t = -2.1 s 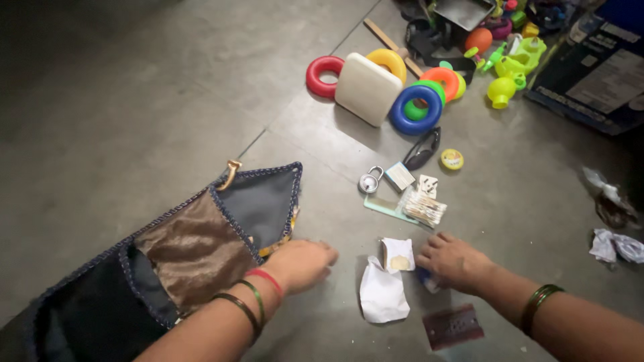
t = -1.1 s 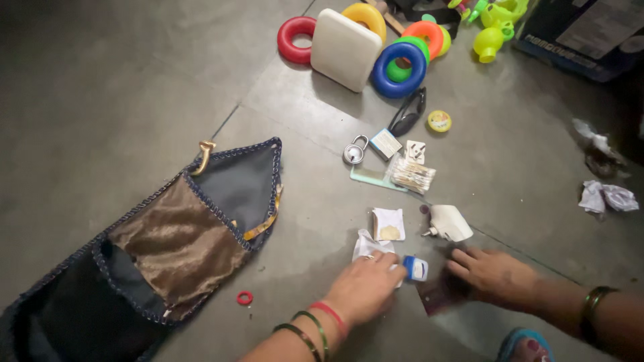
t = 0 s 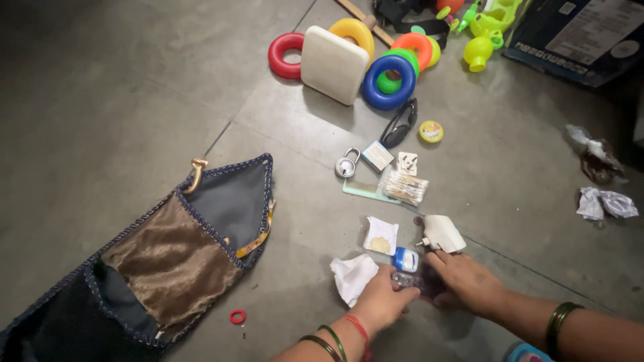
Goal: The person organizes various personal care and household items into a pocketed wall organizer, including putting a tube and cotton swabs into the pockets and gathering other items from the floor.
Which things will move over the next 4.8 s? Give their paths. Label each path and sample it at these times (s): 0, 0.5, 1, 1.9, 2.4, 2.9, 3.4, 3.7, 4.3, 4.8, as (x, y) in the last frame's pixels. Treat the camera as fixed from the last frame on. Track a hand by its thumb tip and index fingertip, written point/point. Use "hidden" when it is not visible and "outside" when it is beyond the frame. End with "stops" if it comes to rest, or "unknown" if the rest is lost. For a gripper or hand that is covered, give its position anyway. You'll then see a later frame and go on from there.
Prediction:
fabric pocket wall organizer: (123, 292) (123, 292) (123, 292) (123, 292) (123, 292) (123, 292) (123, 292) (142, 296) (119, 298) (111, 303)
maroon fine-tooth comb: (421, 286) (392, 265) (385, 266) (314, 215) (307, 227) (260, 241) (145, 290) (100, 313) hidden hidden
small blue and white jar: (406, 259) (395, 241) (392, 238) (392, 238) (384, 245) (253, 221) (132, 267) (90, 303) (33, 356) hidden
crumpled white paper: (353, 278) (328, 289) (321, 284) stops
small white packet with beige spot: (380, 236) (372, 222) (364, 223) stops
white plug-in device: (442, 233) (434, 226) (426, 227) stops
left hand: (416, 292)/(398, 272) (392, 274)/(364, 254) (366, 251)/(364, 248) (318, 222)/(311, 199) (301, 216)/(309, 221) (261, 219)/(268, 217) outside/(29, 346) outside outside outside
right hand: (440, 303)/(427, 259) (409, 290)/(407, 253) (381, 248)/(376, 227) (336, 202)/(346, 208) (393, 249)/(388, 231) (265, 219)/(268, 205) (146, 260)/(151, 246) (107, 295)/(113, 279) (57, 345)/(59, 324) (57, 348)/(75, 329)

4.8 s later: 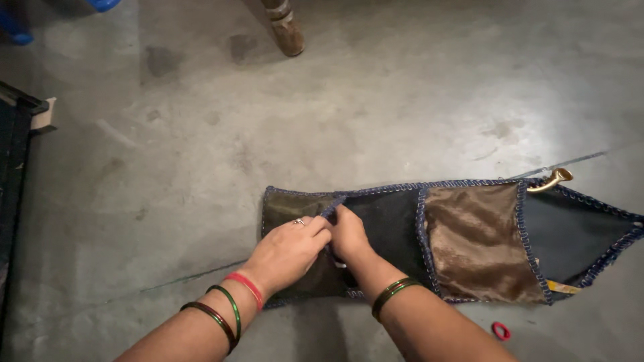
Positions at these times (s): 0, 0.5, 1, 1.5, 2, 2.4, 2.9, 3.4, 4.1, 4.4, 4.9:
crumpled white paper: outside outside outside outside outside outside outside outside outside outside (638, 360)
small red ring band: (500, 331) (500, 331) (500, 331) (488, 308) hidden hidden hidden hidden hidden hidden hidden
left hand: (317, 248)/(323, 244) (320, 250)/(336, 237) (361, 247)/(365, 245) (318, 241)/(324, 239) (314, 247)/(320, 244) (379, 266)/(383, 251) (533, 346)/(539, 333) (594, 334)/(587, 312) (602, 337)/(611, 344) (608, 342)/(599, 340) (580, 329)/(594, 318)
right hand: (322, 222)/(333, 217) (337, 220)/(340, 202) (489, 312)/(484, 296) (484, 304)/(487, 294) (359, 240)/(357, 225) (487, 264)/(479, 258) outside (635, 348)/(634, 342) outside/(638, 343) outside outside

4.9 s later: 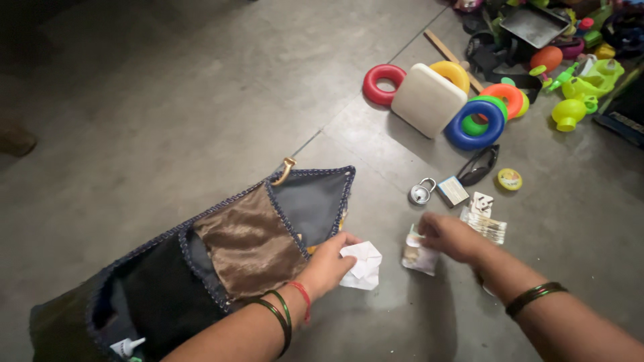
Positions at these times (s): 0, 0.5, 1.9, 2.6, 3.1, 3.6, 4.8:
fabric pocket wall organizer: (206, 263) (206, 263) (207, 268) (200, 262) (204, 261) (204, 263) (205, 277)
crumpled white paper: (361, 265) (336, 277) (179, 258) hidden hidden hidden hidden
small white packet with beige spot: (420, 253) (336, 255) (210, 249) hidden hidden hidden hidden
mint green comb: (423, 230) (423, 230) (423, 230) (423, 230) (423, 230) (423, 230) (384, 220)
left hand: (353, 259)/(359, 246) (343, 242)/(345, 238) (176, 293)/(184, 281) (181, 289)/(185, 283) (186, 284)/(192, 277) (187, 276)/(192, 268) (190, 260)/(190, 256)
right hand: (422, 245)/(422, 239) (349, 249)/(349, 234) (225, 253)/(223, 248) (233, 284)/(220, 286) (214, 285)/(195, 282) (208, 265)/(192, 267) (387, 218)/(389, 212)

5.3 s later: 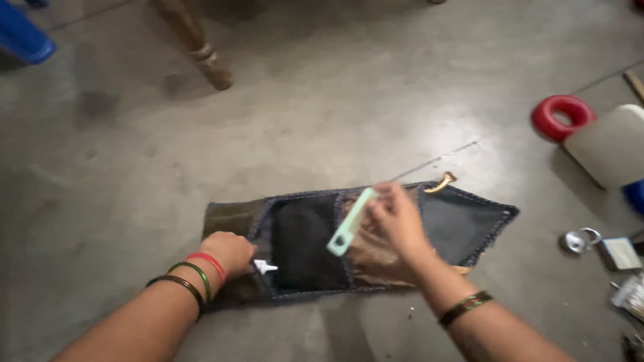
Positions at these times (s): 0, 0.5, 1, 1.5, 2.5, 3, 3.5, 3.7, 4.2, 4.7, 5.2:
silver padlock: (578, 241) (578, 241) (578, 241) (578, 241) (558, 251) outside outside stops
clear pack of cotton swabs: (631, 297) (631, 297) (631, 297) (631, 297) (631, 297) (631, 297) (623, 323) (633, 324) (519, 264) (521, 267) (496, 267)
single cotton swab: hidden hidden hidden hidden hidden (582, 301) (582, 301) (582, 301) (567, 283) (549, 262) (529, 239)
left hand: (255, 270)/(243, 258) (260, 256)/(254, 252) (266, 254)/(264, 238) (358, 251)/(361, 238) (422, 293)/(439, 252) (423, 287)/(440, 249) (423, 287)/(440, 251) (425, 283)/(444, 249) (517, 268)/(513, 260) (507, 282)/(512, 266) (482, 281)/(490, 268)
right hand: (370, 203)/(373, 189) (265, 235)/(269, 229) (266, 232)/(259, 229) (370, 227)/(364, 226) (528, 273)/(533, 251) outside (612, 325)/(628, 327) (613, 338)/(625, 334) (536, 279)/(527, 278) (592, 306)/(598, 301) (541, 239)/(535, 225)

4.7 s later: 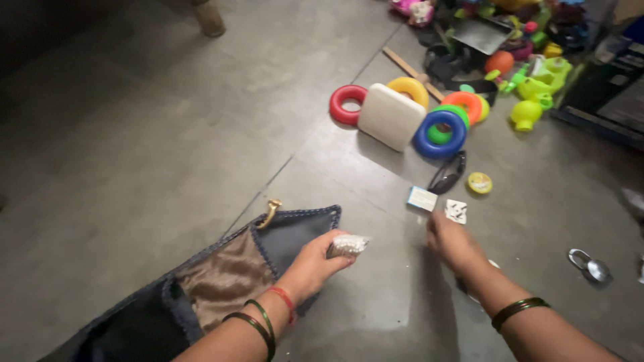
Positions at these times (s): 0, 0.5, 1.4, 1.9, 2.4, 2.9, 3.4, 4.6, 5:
clear pack of cotton swabs: (348, 245) (328, 258) (306, 263) (305, 265) (307, 266) (307, 268) (308, 268) (338, 267) (316, 278)
single cotton swab: (384, 219) (356, 212) (313, 229) (315, 229) (317, 231) (316, 233) (324, 233) hidden hidden
left hand: (353, 260)/(353, 243) (334, 272)/(336, 255) (312, 276)/(314, 262) (315, 278)/(315, 256) (318, 280)/(317, 261) (317, 277)/(316, 260) (318, 278)/(319, 258) (347, 260)/(343, 250) (324, 260)/(315, 256)
right hand: (430, 233)/(432, 227) (358, 210)/(351, 199) (315, 221)/(316, 212) (317, 219)/(318, 212) (319, 221)/(320, 215) (318, 222)/(319, 218) (321, 222)/(321, 217) (458, 217)/(447, 208) (322, 260)/(315, 257)

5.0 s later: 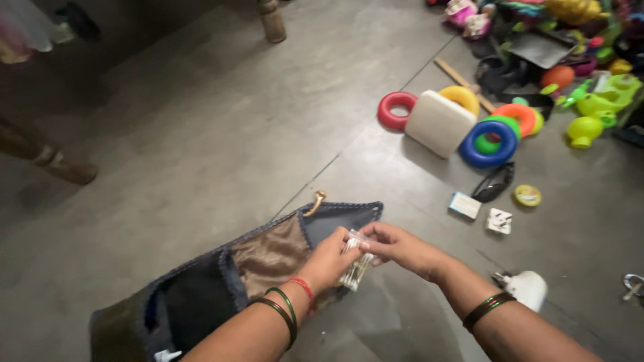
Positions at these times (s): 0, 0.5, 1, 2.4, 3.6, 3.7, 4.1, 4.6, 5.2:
fabric pocket wall organizer: (236, 284) (234, 273) (238, 261) (233, 262) (231, 271) stops
clear pack of cotton swabs: (356, 259) (352, 233) (347, 232) hidden hidden hidden hidden hidden hidden
white plug-in device: (525, 289) (525, 289) (525, 289) (525, 289) (330, 242) (324, 239) hidden hidden hidden
left hand: (363, 247)/(353, 243) (311, 259)/(320, 254) (273, 270)/(284, 260) (294, 254)/(298, 249) (289, 258)/(295, 252) (291, 256)/(297, 249) (293, 255)/(297, 249) (296, 254)/(296, 248) (290, 255)/(298, 245)
right hand: (362, 245)/(354, 242) (365, 230)/(365, 230) (360, 233)/(360, 224) (319, 255)/(314, 252) (336, 241)/(330, 231) (334, 238)/(327, 230) (309, 239)/(302, 237) (295, 241)/(283, 245) (355, 204)/(358, 204)

